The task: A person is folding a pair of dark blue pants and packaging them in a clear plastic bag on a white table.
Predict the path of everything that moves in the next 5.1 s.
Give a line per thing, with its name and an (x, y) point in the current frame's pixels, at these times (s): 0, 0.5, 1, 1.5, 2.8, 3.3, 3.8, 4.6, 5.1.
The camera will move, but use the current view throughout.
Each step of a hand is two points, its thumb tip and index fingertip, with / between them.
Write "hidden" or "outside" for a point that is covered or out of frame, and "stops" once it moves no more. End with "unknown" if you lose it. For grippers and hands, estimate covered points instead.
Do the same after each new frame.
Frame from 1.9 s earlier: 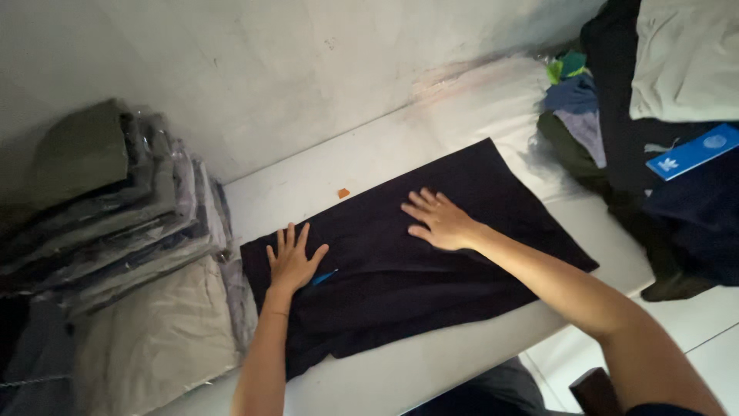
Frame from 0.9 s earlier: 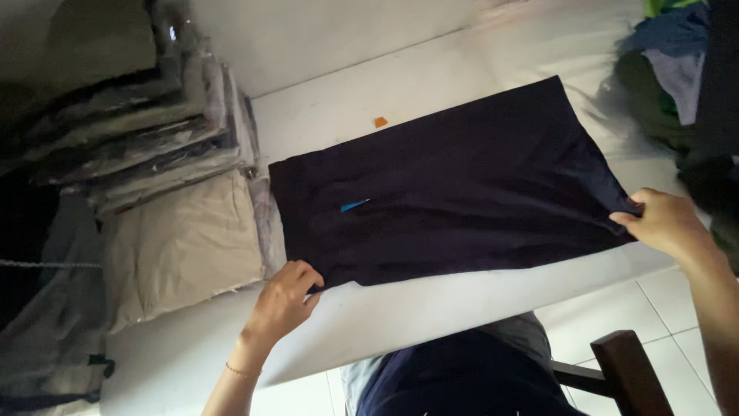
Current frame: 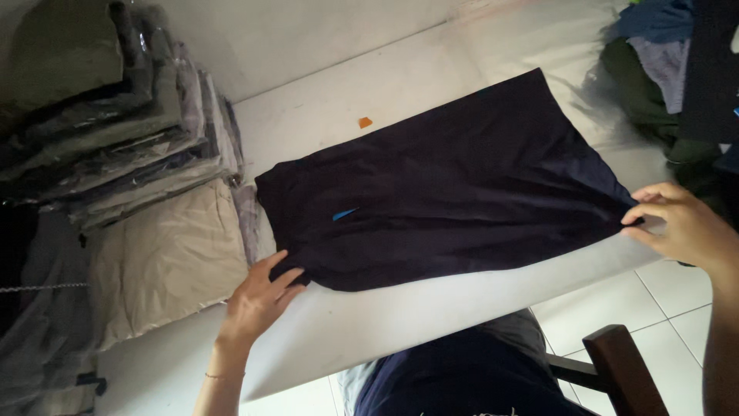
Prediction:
dark blue pants: (439, 194) (439, 194) (438, 202) (436, 202) (423, 205) (420, 202) (419, 206) (417, 198) (418, 206)
left hand: (301, 283)/(299, 270) (306, 289)/(301, 285) (326, 301)/(320, 284) (327, 318)/(323, 311) (330, 173)/(324, 155) (338, 177)/(323, 155) (343, 182)/(322, 153) (441, 267)/(436, 255) (467, 272)/(466, 265)
right hand: (628, 232)/(629, 226) (634, 221)/(635, 222) (619, 241)/(610, 218) (614, 216)/(599, 199) (492, 103)/(503, 83) (527, 69)/(531, 59) (532, 73)/(544, 59) (529, 185)/(522, 157) (621, 196)/(634, 191)

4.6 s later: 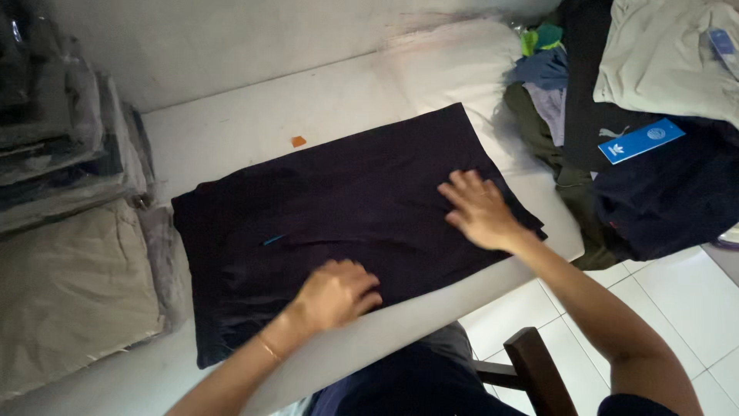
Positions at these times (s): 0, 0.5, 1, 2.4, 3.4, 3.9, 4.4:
dark blue pants: (352, 225) (353, 232) (354, 232) (371, 241) (335, 250) stops
left hand: (377, 294)/(373, 282) (403, 297)/(401, 290) (405, 313)/(413, 309) (459, 118)/(463, 112) (405, 128)/(394, 122) (412, 130)/(399, 126) (411, 124)/(399, 116)
right hand: (453, 212)/(446, 186) (525, 221)/(534, 217) (532, 214)/(533, 202) (536, 239)/(548, 231) (441, 273)/(435, 257) (431, 272)/(422, 232) (431, 274)/(422, 233)

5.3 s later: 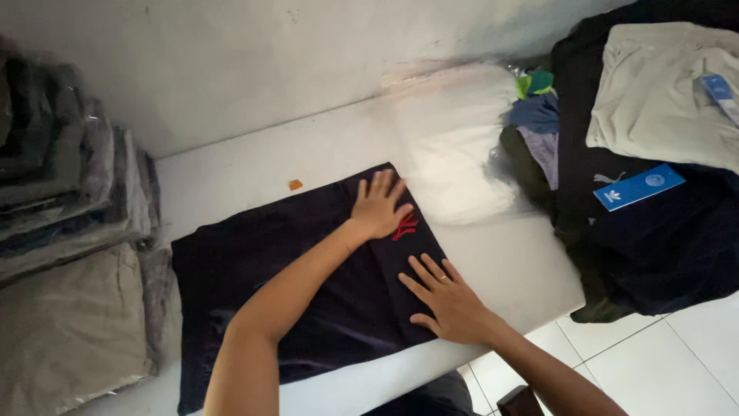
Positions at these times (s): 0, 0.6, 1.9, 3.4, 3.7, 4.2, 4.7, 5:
dark blue pants: (312, 295) (309, 293) (354, 259) (285, 300) (286, 280) (289, 285) (286, 294) (285, 292)
left hand: (412, 203)/(404, 177) (371, 180)/(363, 165) (365, 127)/(363, 113) (292, 276)/(276, 247) (362, 359)/(353, 349) (355, 354)/(355, 365) (320, 292)/(310, 278) (293, 285)/(277, 252)
right hand: (410, 320)/(400, 277) (412, 314)/(403, 274) (477, 291)/(489, 274) (309, 277)/(299, 252) (322, 178)/(321, 176) (306, 171)/(306, 175) (302, 241)/(303, 214) (301, 301)/(295, 260)

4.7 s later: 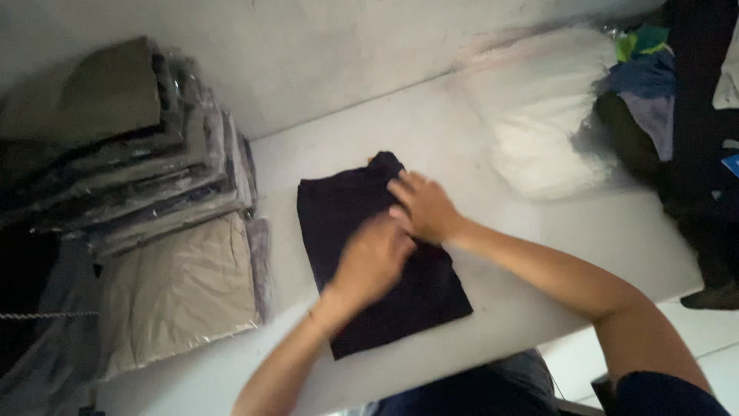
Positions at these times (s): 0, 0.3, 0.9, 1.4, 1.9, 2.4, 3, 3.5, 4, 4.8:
dark blue pants: (381, 257) (380, 255) (380, 264) (383, 264) (390, 257) (386, 261) (385, 257) (390, 248) (399, 249) (398, 254)
left hand: (418, 253)/(407, 241) (388, 249)/(370, 218) (331, 246)/(307, 224) (396, 156)/(386, 161) (398, 139)/(389, 145) (405, 148)/(396, 150) (326, 208)/(294, 204) (345, 198)/(324, 187) (332, 290)/(344, 273) (436, 361)/(449, 345)
right hand: (393, 208)/(392, 183) (395, 264)/(389, 225) (442, 329)/(431, 317) (466, 309)/(488, 316) (466, 308)/(483, 307) (405, 279)/(394, 239) (406, 206)/(423, 193) (411, 178)/(413, 165) (462, 277)/(443, 281) (443, 182)/(448, 170)

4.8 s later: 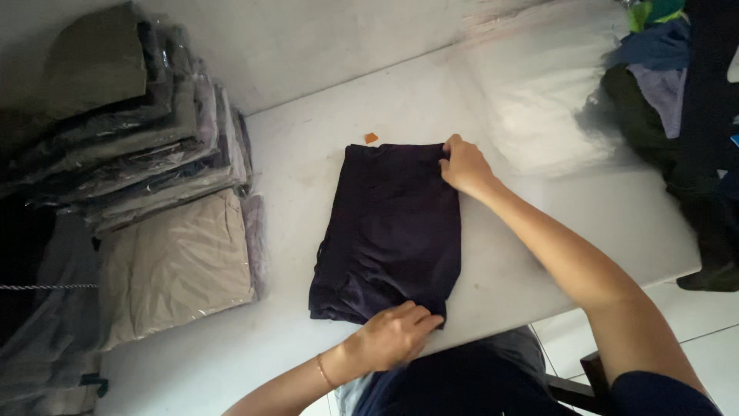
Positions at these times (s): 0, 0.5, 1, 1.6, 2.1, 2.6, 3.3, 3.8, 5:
dark blue pants: (393, 233) (391, 236) (393, 239) (393, 239) (393, 239) (393, 239) (393, 239) (400, 254) (474, 221)
clear plastic bag: hidden hidden hidden (542, 80) (538, 86) (400, 209) (367, 236) (350, 234) (344, 227)
left hand: (427, 338)/(440, 324) (431, 342)/(449, 303) (498, 201)/(507, 186) (560, 137)/(545, 114) (527, 138)/(530, 140) (372, 199)/(381, 193) (352, 240)/(349, 203) (394, 259)/(397, 228) (434, 260)/(443, 256)
right hand: (441, 161)/(446, 149) (392, 198)/(387, 173) (531, 102)/(538, 83) (553, 120)/(568, 101) (546, 127)/(544, 137) (439, 218)/(433, 198) (389, 197)/(384, 187) (402, 194)/(414, 173) (482, 177)/(465, 143)

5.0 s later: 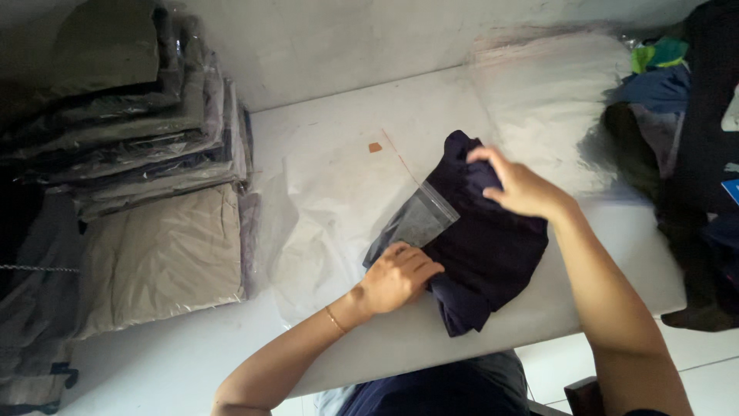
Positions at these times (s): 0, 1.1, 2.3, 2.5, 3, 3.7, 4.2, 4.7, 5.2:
dark blue pants: (473, 237) (454, 231) (496, 212) (496, 214) (482, 222) (500, 238) (468, 205) (440, 231) (392, 228)
clear plastic bag: (344, 231) (333, 223) (360, 233) (360, 229) (354, 225) (366, 214) (350, 219) (343, 220) (334, 223)
left hand: (431, 271)/(440, 269) (388, 243)/(367, 212) (431, 276)/(426, 267) (418, 258)/(415, 257) (425, 252)/(414, 253) (387, 220)/(387, 225) (391, 224)/(388, 227) (389, 219)/(388, 222) (437, 280)/(428, 262)
right hand: (485, 194)/(471, 159) (471, 253)/(462, 242) (530, 185)/(530, 187) (519, 195)/(518, 195) (488, 219)/(478, 211) (529, 226)/(515, 226) (477, 200)/(477, 200) (439, 220)/(429, 211) (409, 226)/(394, 211)

